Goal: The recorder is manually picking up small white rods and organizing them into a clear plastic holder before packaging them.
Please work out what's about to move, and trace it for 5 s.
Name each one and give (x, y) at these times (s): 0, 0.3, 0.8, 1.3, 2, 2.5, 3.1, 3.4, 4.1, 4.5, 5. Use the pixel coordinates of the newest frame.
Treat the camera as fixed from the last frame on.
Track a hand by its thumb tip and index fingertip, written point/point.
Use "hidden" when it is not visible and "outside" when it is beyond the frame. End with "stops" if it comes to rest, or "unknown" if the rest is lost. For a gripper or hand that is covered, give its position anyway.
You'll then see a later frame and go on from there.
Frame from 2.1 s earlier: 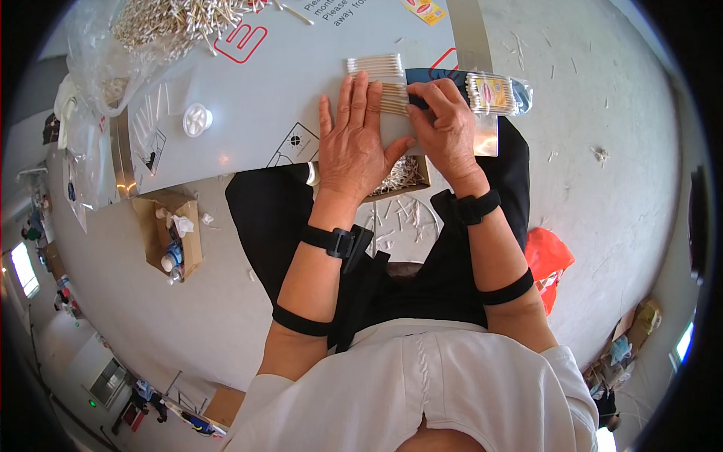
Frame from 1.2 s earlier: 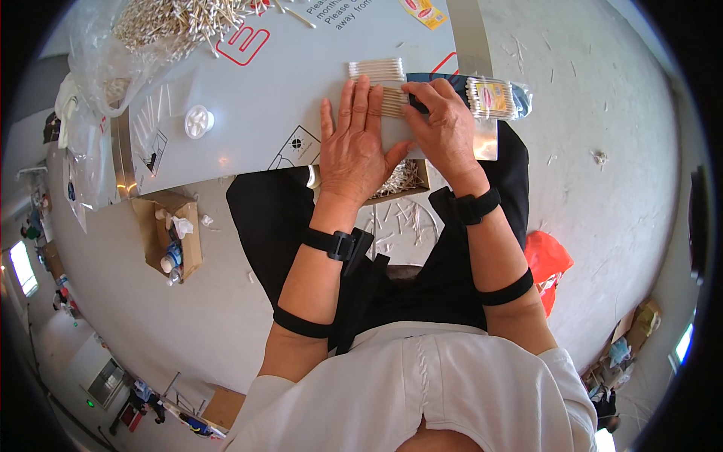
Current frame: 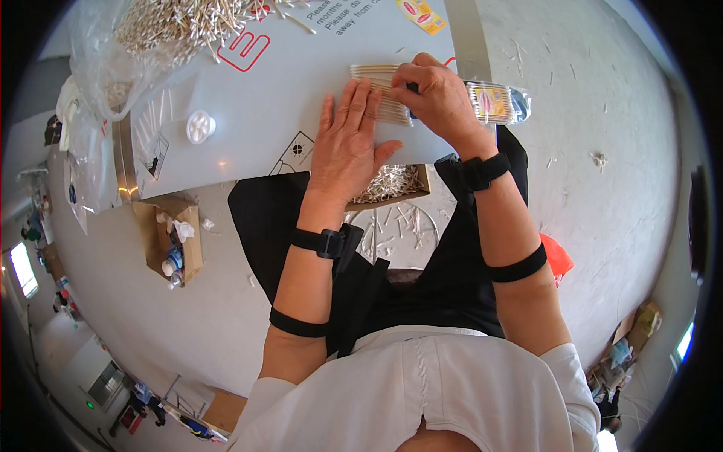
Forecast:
clear swab packet with yellow label: (493, 103) (493, 103) (493, 103) (493, 103) (493, 103) (493, 103) (474, 100) (473, 100) (469, 99) (474, 101) (477, 101)
dark blue loading strip: (439, 85) (439, 85) (439, 85) (439, 85) (439, 85) (439, 85) (449, 99) (437, 97) (414, 93) (439, 98) (455, 99)
aligned row of cotton swabs: (390, 106) (390, 105) (390, 103) (420, 97) (420, 97) (417, 97) (433, 97) (443, 97) stops
left hand: (400, 143)/(376, 90) (400, 142)/(376, 88) (402, 143)/(373, 88) (437, 138)/(403, 83) stops
right hand: (396, 87)/(399, 80) (396, 94)/(397, 87) (406, 121)/(406, 86) (456, 84)/(445, 55) (437, 84)/(440, 71) (429, 85)/(438, 78) (487, 92)/(504, 65) unknown

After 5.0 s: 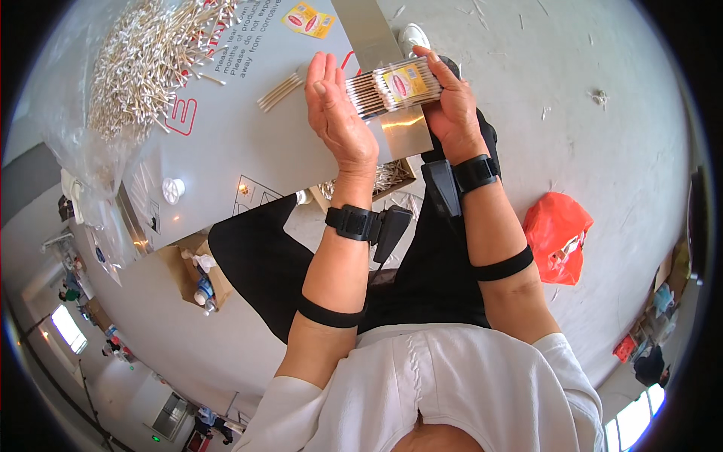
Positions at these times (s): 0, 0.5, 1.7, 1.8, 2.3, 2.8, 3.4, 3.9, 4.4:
dark blue loading strip: (364, 96) (329, 108) (364, 96) stops
aligned row of cotton swabs: (366, 94) (389, 88) hidden hidden hidden hidden hidden hidden hidden
left hand: (316, 83)/(318, 53) (351, 67)/(353, 41) (214, 49)/(191, 48) (210, 55)/(193, 51) (203, 54)/(205, 51) (202, 47)/(201, 46) (200, 41)/(198, 45) (291, 197)/(292, 192) (242, 148)/(242, 146)
right hand: (431, 53)/(416, 48) (436, 55)/(415, 51) (308, 102)/(304, 85) (307, 101)/(303, 85) (310, 98)/(306, 87) (310, 96)/(306, 86) (304, 96)/(301, 89) (301, 85)/(301, 79) (308, 91)/(306, 85)

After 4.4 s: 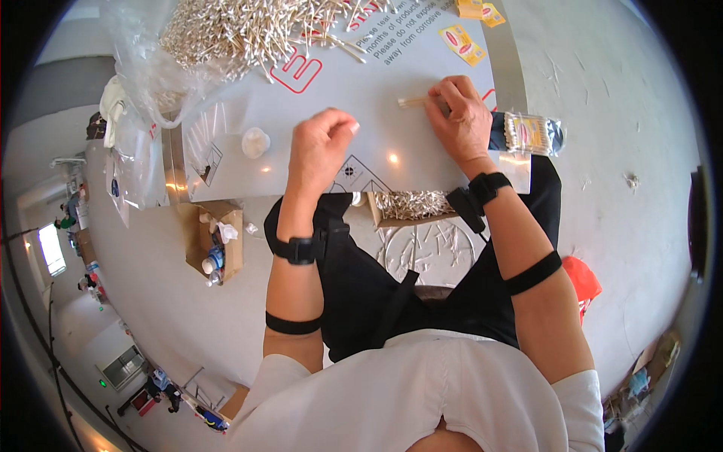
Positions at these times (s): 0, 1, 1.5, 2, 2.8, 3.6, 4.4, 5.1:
small bunch of cotton swabs: (418, 101) (418, 105) (414, 106) (413, 106) (410, 109) (417, 116) (420, 143) (423, 143)
loose handful of cotton swabs: hidden (398, 63) (385, 64) (392, 63) (393, 57) (394, 68) (404, 84) (404, 91)
left hand: (357, 129)/(356, 127) (391, 70)/(388, 56) (346, 13)/(327, 10) (372, 62)/(374, 52) (372, 51)/(362, 36) (373, 67)/(370, 53) (382, 91)/(388, 69) (369, 117)/(372, 108)
right hand: (434, 103)/(434, 97) (435, 111)/(435, 108) (430, 114)/(431, 110) (430, 113)/(429, 109) (427, 114)/(426, 112) (437, 120)/(436, 115) (441, 136)/(439, 118) (446, 91)/(450, 88)

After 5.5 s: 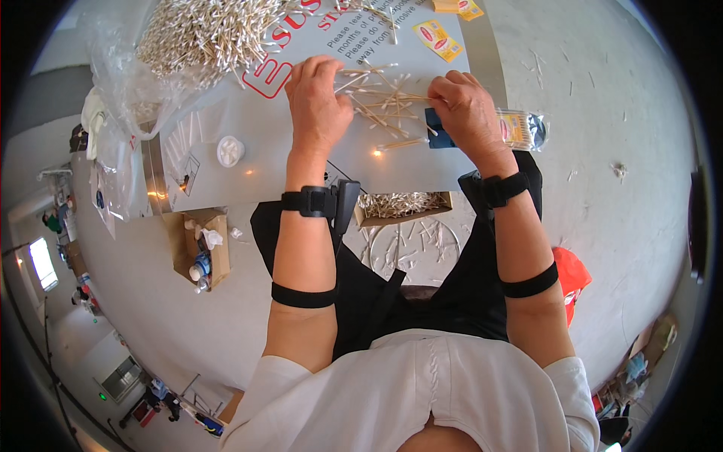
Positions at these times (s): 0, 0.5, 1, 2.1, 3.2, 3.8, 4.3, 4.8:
loose handful of cotton swabs: (381, 99) (377, 121) (395, 110) (370, 108) (375, 94) (373, 98) (367, 93) (385, 100)
left hand: (336, 89)/(342, 66) (358, 70)/(357, 62) (403, 126)/(389, 88) (323, 96)/(319, 88) (350, 114)/(314, 105) (320, 100)/(310, 87) (326, 104)/(324, 98) (329, 84)/(325, 76)
right hand: (434, 96)/(438, 96) (415, 102)/(418, 103) (440, 100)/(438, 87) (396, 121)/(391, 98) (414, 109)/(413, 70) (402, 95)/(395, 82) (403, 90)/(395, 81) (416, 102)/(408, 94)

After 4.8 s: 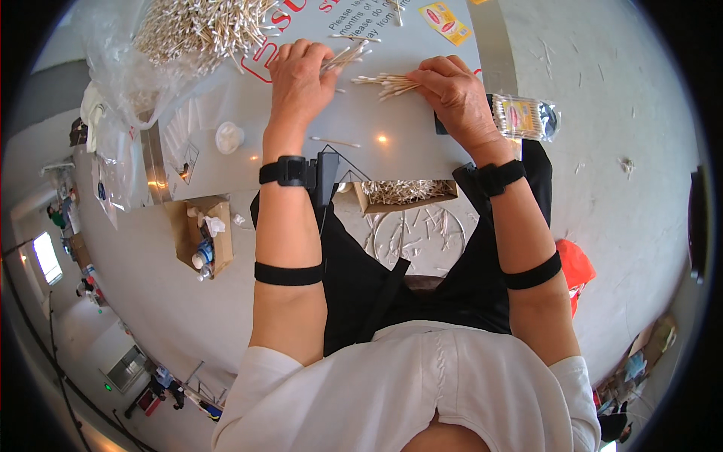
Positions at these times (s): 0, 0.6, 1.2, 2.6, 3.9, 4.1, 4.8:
loose handful of cotton swabs: (390, 84) (398, 90) (392, 78) (384, 75) (385, 73) (380, 75) (376, 70)
left hand: (332, 68)/(328, 60) (379, 79)/(378, 55) (436, 144)/(412, 86) (411, 100)/(387, 55) (393, 105)/(392, 82) (382, 113)/(380, 100) (374, 100)/(363, 96)
right hand: (423, 87)/(414, 78) (429, 101)/(419, 82) (454, 102)/(458, 83) (451, 95)/(449, 80) (418, 151)/(420, 148) (416, 152)/(420, 144) (418, 143)/(421, 138)

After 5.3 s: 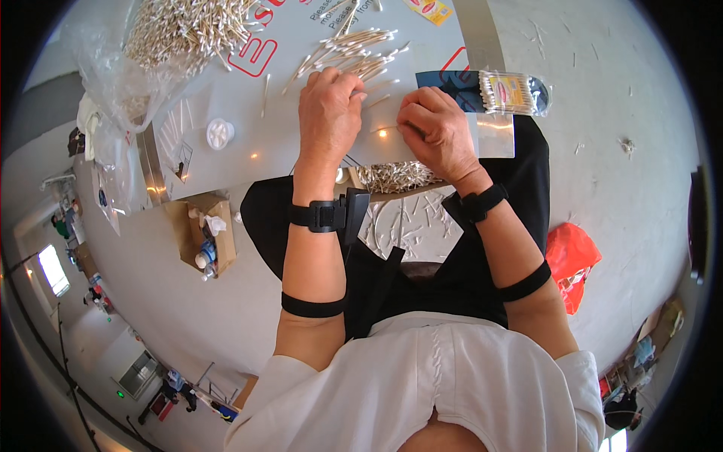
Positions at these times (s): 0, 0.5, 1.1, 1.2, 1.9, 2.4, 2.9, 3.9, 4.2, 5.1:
loose handful of cotton swabs: (357, 58) (361, 68) (364, 63) (364, 63) (373, 66) (365, 68) stops
left hand: (359, 98)/(357, 88) (344, 105)/(343, 88) (344, 65)/(341, 61) (337, 65)/(333, 62) (364, 73)/(361, 70) (316, 77)/(316, 71) (322, 71)/(324, 67) (333, 91)/(330, 94) (333, 122)/(329, 123) (355, 87)/(346, 78)

